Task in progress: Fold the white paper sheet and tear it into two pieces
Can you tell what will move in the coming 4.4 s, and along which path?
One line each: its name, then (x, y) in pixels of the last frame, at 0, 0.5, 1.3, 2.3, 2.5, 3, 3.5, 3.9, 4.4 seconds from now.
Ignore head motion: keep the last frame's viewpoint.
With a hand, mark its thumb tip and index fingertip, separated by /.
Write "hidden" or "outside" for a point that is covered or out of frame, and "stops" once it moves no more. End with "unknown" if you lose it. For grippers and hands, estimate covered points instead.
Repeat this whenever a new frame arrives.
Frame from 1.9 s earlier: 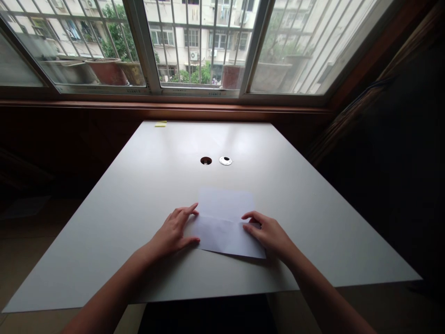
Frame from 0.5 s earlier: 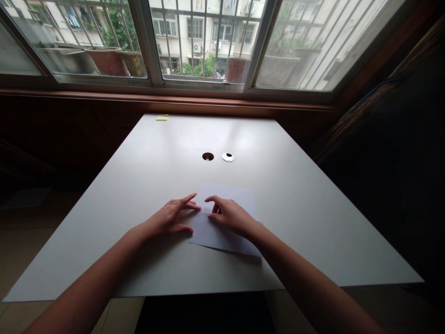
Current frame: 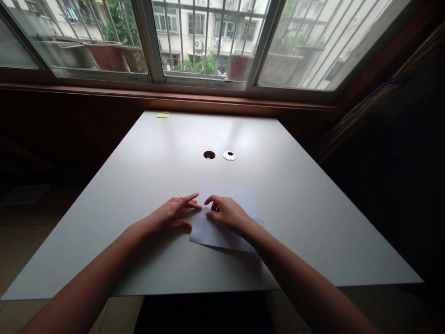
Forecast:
left hand: (192, 227)/(199, 195) (189, 221)/(196, 203) (188, 223)/(196, 212) (187, 251)/(202, 239) (187, 253)/(201, 241) (201, 241)/(206, 225) stops
right hand: (210, 214)/(205, 207) (209, 214)/(207, 209) (207, 214)/(206, 211) (207, 216)/(207, 212) (207, 216)/(208, 213) (207, 217)/(208, 213) (220, 254)/(209, 250) (231, 260)/(215, 258) (238, 263)/(226, 258)

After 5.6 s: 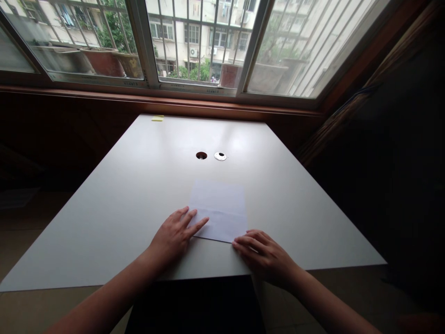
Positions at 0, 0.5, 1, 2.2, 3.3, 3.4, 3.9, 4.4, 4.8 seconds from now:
white paper sheet: (217, 212) (218, 212) (219, 213) (219, 211) (218, 209) (218, 209) (218, 205) (215, 205) (210, 206)
left hand: (188, 231)/(206, 219) (193, 231)/(209, 222) (192, 231)/(210, 222) (216, 241)/(226, 237) (215, 235)/(221, 235) (217, 235)/(222, 233) (221, 232)/(226, 230) (217, 231)/(224, 228) (209, 232)/(216, 229)
right hand: (245, 254)/(233, 244) (246, 252)/(237, 245) (263, 256)/(252, 247) (245, 246)/(235, 234) (242, 240)/(234, 235) (241, 239)/(233, 234) (234, 234)/(228, 230) (238, 234)/(232, 230) (250, 235)/(244, 232)

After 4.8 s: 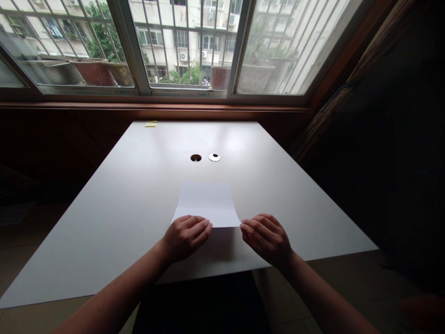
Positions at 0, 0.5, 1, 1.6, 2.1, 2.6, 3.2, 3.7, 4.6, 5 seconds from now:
white paper sheet: (206, 206) (201, 205) (202, 203) (202, 201) (206, 203) (211, 203) (205, 201) (202, 196) (195, 192) (194, 191)
left hand: (206, 232)/(212, 228) (201, 231)/(207, 228) (206, 229)/(213, 225) (213, 227)/(217, 224) (194, 227)/(201, 224) (170, 222)/(178, 219) (205, 222)/(211, 218) (209, 216)/(214, 215) (202, 211)/(205, 211) (202, 210)/(206, 210)
right hand: (246, 231)/(239, 228) (244, 231)/(238, 226) (232, 228)/(226, 226) (228, 227)/(223, 225) (235, 227)/(231, 226) (241, 226)/(237, 225) (233, 224)/(229, 223) (220, 218)/(215, 215) (234, 211)/(230, 207) (213, 210)/(209, 208)

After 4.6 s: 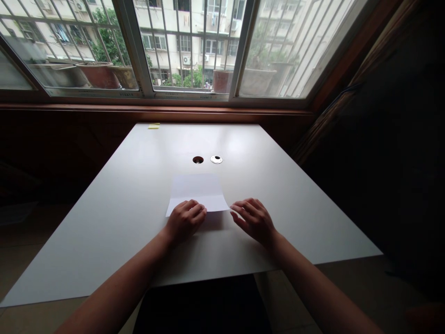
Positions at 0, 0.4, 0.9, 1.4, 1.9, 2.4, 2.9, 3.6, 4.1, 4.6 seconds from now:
white paper sheet: (197, 195) (196, 193) (196, 193) (206, 185) (199, 171) (191, 191) (185, 184) (184, 184) (184, 188) (185, 190)
left hand: (203, 213)/(206, 213) (203, 213)/(208, 212) (201, 212)/(205, 210) (170, 200)/(176, 198) (157, 178)/(161, 173) (170, 182)/(173, 182) (166, 178)/(166, 178) (166, 176)/(160, 169) (167, 179)/(164, 172) (169, 180)/(166, 174)
right hand: (235, 213)/(231, 210) (215, 212)/(211, 211) (217, 210)/(211, 208) (228, 201)/(222, 199) (236, 187)/(234, 186) (222, 188)/(218, 191) (211, 181)/(211, 186) (209, 183)/(210, 188) (242, 174)/(241, 177) (264, 170)/(265, 166)

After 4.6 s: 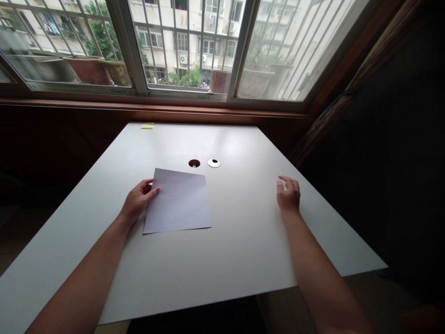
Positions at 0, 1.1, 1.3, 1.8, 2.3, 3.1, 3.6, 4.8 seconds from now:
white paper sheet: (178, 200) (174, 193) (173, 193) (181, 189) (189, 188) (193, 188) (194, 188) (192, 184)
left hand: (159, 190)/(157, 181) (187, 213)/(188, 209) (193, 220)/(193, 206) (186, 214)/(188, 199) (183, 210)/(187, 200) (184, 213)/(188, 200) (183, 211)/(187, 202) (161, 187)/(162, 180)
right hand: (266, 179)/(268, 174) (205, 210)/(198, 202) (200, 206)/(194, 198) (200, 202)/(195, 197) (201, 207)/(198, 198) (198, 213)/(194, 203) (199, 210)/(196, 205) (213, 190)/(211, 191)

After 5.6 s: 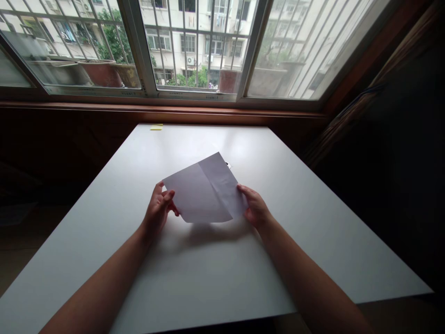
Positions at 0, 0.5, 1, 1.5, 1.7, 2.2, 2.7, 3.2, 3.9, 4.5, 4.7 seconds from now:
white paper sheet: (206, 191) (203, 207) (210, 230) (207, 255) (206, 260) (205, 236) (216, 233) (213, 248) (218, 243) (227, 224) (227, 228)
left hand: (173, 192)/(172, 182) (166, 188)/(162, 179) (186, 202)/(191, 200) (188, 204)/(190, 205) (189, 205)/(189, 208) (183, 195)/(183, 198) (184, 197)/(186, 203) (190, 206)/(190, 209) (190, 207)/(189, 211) (186, 201)/(186, 205) (184, 196)/(183, 198)
right hand: (238, 186)/(236, 186) (231, 193)/(230, 198) (235, 202)/(239, 208) (227, 216)/(228, 220) (225, 218)/(226, 222) (233, 200)/(232, 201) (237, 192)/(235, 190) (226, 198)/(224, 195) (232, 195)/(229, 191) (245, 186)/(244, 183) (243, 187)/(242, 184)

